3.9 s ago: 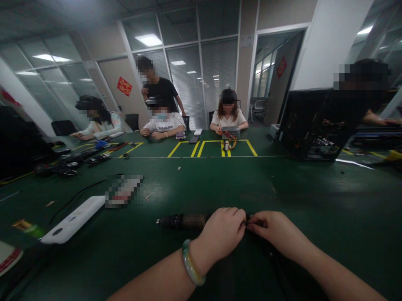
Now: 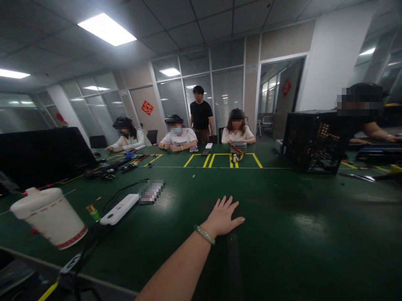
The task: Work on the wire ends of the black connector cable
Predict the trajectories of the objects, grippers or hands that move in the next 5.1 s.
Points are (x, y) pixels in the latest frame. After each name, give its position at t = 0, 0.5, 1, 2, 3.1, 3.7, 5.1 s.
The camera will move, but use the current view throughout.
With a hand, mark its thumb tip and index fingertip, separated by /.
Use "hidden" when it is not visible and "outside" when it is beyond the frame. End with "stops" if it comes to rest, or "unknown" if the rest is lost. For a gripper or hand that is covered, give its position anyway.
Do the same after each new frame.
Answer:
black electric screwdriver with cable: hidden hidden (357, 229) (222, 203) (223, 202) (222, 200) (220, 206)

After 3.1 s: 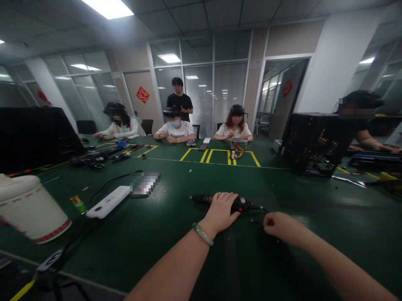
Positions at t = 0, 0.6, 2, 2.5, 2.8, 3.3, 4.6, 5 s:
left hand: (241, 213)/(239, 195) (247, 210)/(252, 196) (249, 211)/(246, 206) (248, 209)/(248, 207) (249, 208)/(248, 203) (248, 208)/(245, 207) (248, 211)/(243, 204) (240, 212)/(237, 201)
right hand: (266, 229)/(267, 232) (249, 213)/(250, 216) (255, 214)/(255, 216) stops

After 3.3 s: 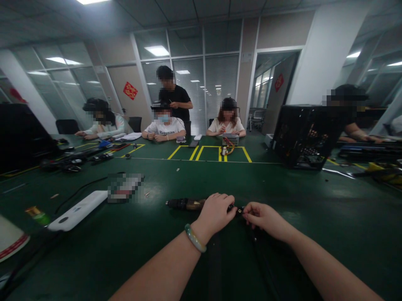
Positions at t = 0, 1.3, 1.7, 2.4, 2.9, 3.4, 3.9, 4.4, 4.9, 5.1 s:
left hand: (236, 208)/(232, 208) (235, 211)/(231, 204) (227, 213)/(224, 201) (239, 214)/(238, 206) (238, 213)/(238, 208) stops

